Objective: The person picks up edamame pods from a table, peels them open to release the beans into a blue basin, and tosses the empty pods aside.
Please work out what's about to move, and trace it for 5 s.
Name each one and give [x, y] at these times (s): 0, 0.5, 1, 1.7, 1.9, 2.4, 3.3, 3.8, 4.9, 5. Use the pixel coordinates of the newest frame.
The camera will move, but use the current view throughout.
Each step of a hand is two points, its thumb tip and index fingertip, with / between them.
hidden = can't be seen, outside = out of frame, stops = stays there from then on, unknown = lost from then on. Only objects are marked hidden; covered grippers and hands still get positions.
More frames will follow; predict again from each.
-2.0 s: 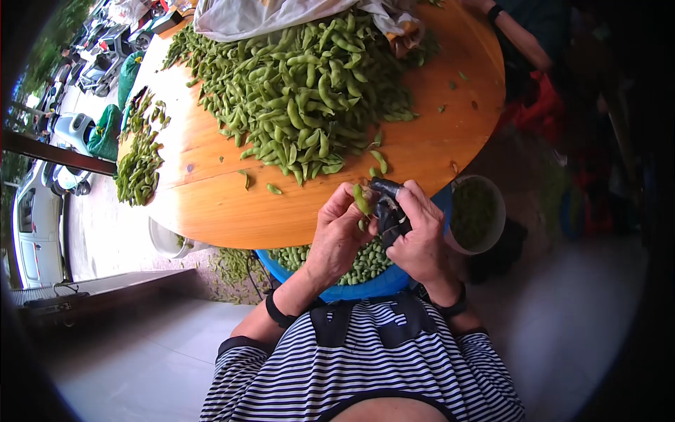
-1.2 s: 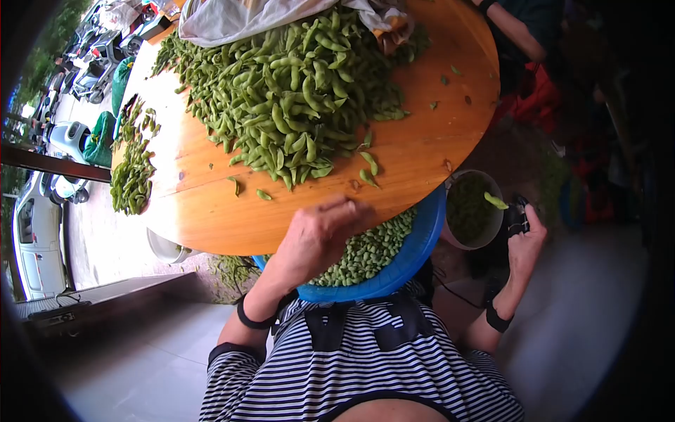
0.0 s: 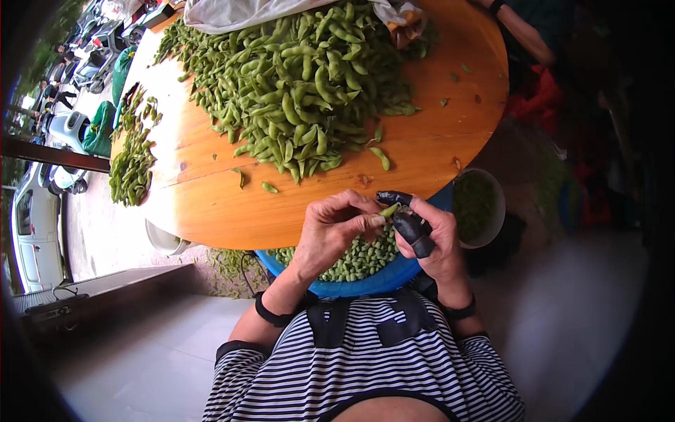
green edamame pod: [387, 212] [384, 211] [379, 213] [367, 207] [366, 208] [486, 195] [414, 222] [361, 238] hidden hidden
short green edamame pod: [269, 187] [269, 187] [269, 187] [269, 187] [269, 187] [269, 187] [269, 187] [269, 187] [269, 187] [284, 191]
left hand: [380, 222]/[378, 219] [379, 218]/[366, 215] [377, 219]/[367, 209] [365, 211]/[366, 206] [360, 210]/[364, 202] [371, 248]/[380, 244] [349, 255]/[345, 256] [352, 233]/[353, 229] [259, 195]/[263, 183] [255, 189]/[259, 177]
right hand: [400, 230]/[391, 218] [408, 221]/[392, 225] [395, 232]/[389, 217] [382, 230]/[384, 211] [383, 227]/[386, 211] [496, 201]/[488, 199] [373, 263]/[367, 241] [373, 248]/[373, 216] [518, 220]/[523, 196] [511, 218]/[518, 195]

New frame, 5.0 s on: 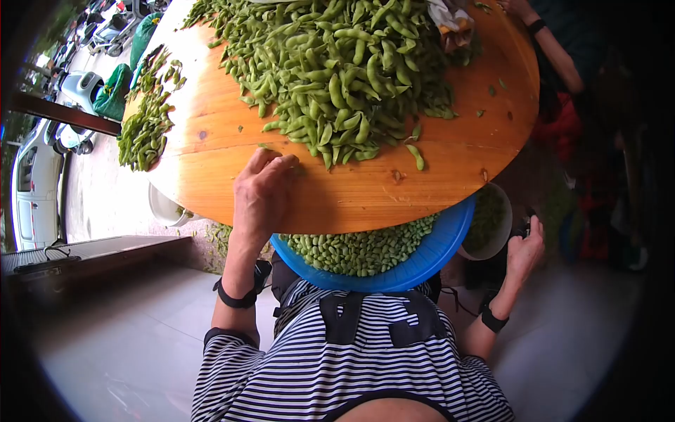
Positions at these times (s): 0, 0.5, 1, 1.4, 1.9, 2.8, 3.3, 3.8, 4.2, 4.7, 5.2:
short green edamame pod: [315, 177] [397, 214] [402, 215] [403, 224] [459, 215] [526, 201] hidden hidden hidden hidden hidden
thin dark edamame pod: hidden hidden hidden hidden hidden [268, 156] [263, 161] [175, 191] stops
green edamame pod: hidden hidden hidden hidden hidden hidden hidden hidden [287, 145] [405, 202] [408, 218]
left hand: [282, 168]/[289, 157] [395, 217]/[389, 211] [402, 217]/[388, 207] [402, 227]/[395, 206] [385, 242]/[391, 231] [258, 152]/[252, 152] [258, 164]/[261, 164] [252, 148]/[250, 125] [281, 157]/[282, 149] [394, 209]/[394, 210] [393, 211]/[394, 222]
right hand: [523, 236]/[532, 215] [417, 233]/[411, 227] [417, 238]/[414, 234] [422, 238]/[408, 228] [440, 229]/[440, 204] [540, 227]/[552, 212] [530, 211]/[533, 200] [515, 220]/[523, 195] [463, 224]/[465, 218] [417, 227]/[405, 207] [432, 232]/[415, 228]

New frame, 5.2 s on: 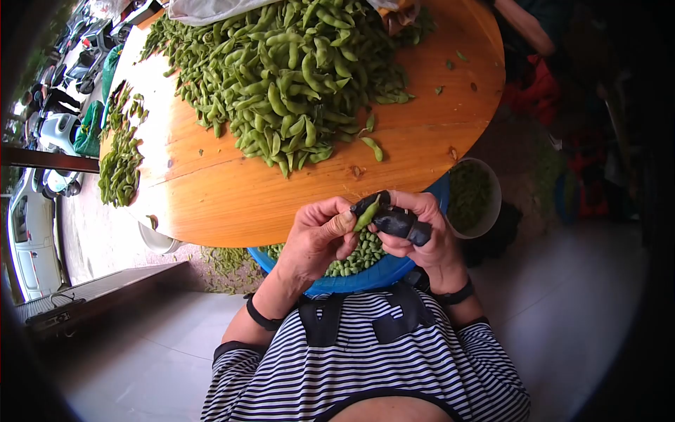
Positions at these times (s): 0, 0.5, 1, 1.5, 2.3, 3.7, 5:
green edamame pod: [367, 214] [363, 204] [368, 197] [367, 193] [381, 201] hidden hidden
curved green edamame pod: [374, 149] [374, 149] [374, 149] [374, 149] [374, 149] [408, 195] hidden
left hand: [350, 210]/[355, 220] [364, 213]/[357, 204] [363, 200]/[375, 184] [364, 204]/[380, 177] [369, 200]/[377, 215] [404, 198]/[403, 199] [344, 258]/[346, 255]
right hand: [393, 226]/[375, 223] [387, 232]/[376, 210] [379, 227]/[384, 205] [378, 222]/[385, 199] [406, 214]/[390, 215] [424, 215]/[419, 202] [422, 238]/[423, 229]

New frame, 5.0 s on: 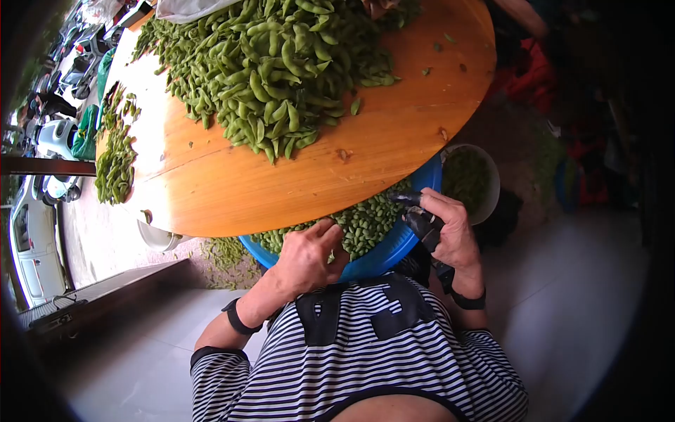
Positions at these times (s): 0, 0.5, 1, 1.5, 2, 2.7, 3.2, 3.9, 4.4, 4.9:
curved green edamame pod: hidden [375, 190] [368, 188] [365, 217] [429, 193] [485, 170] hidden hidden hidden hidden
cluster of edamame pods: hidden hidden hidden hidden hidden hidden [303, 141] [340, 168] [347, 171] [340, 185]
left hand: [335, 244]/[337, 242] [362, 202]/[365, 195] [360, 198]/[342, 193] [352, 215]/[351, 200] [309, 248]/[319, 240] [282, 135]/[286, 125] [307, 151]/[299, 146] [340, 200]/[335, 197] [345, 201]/[341, 202] [346, 207]/[345, 214]
right hand: [413, 221]/[414, 211] [391, 218]/[370, 188] [407, 214]/[368, 207] [366, 238]/[366, 208] [400, 220]/[395, 204] [497, 171]/[500, 153] [412, 195]/[401, 178] [372, 199]/[356, 204] [376, 203]/[357, 203] [368, 218]/[367, 204]

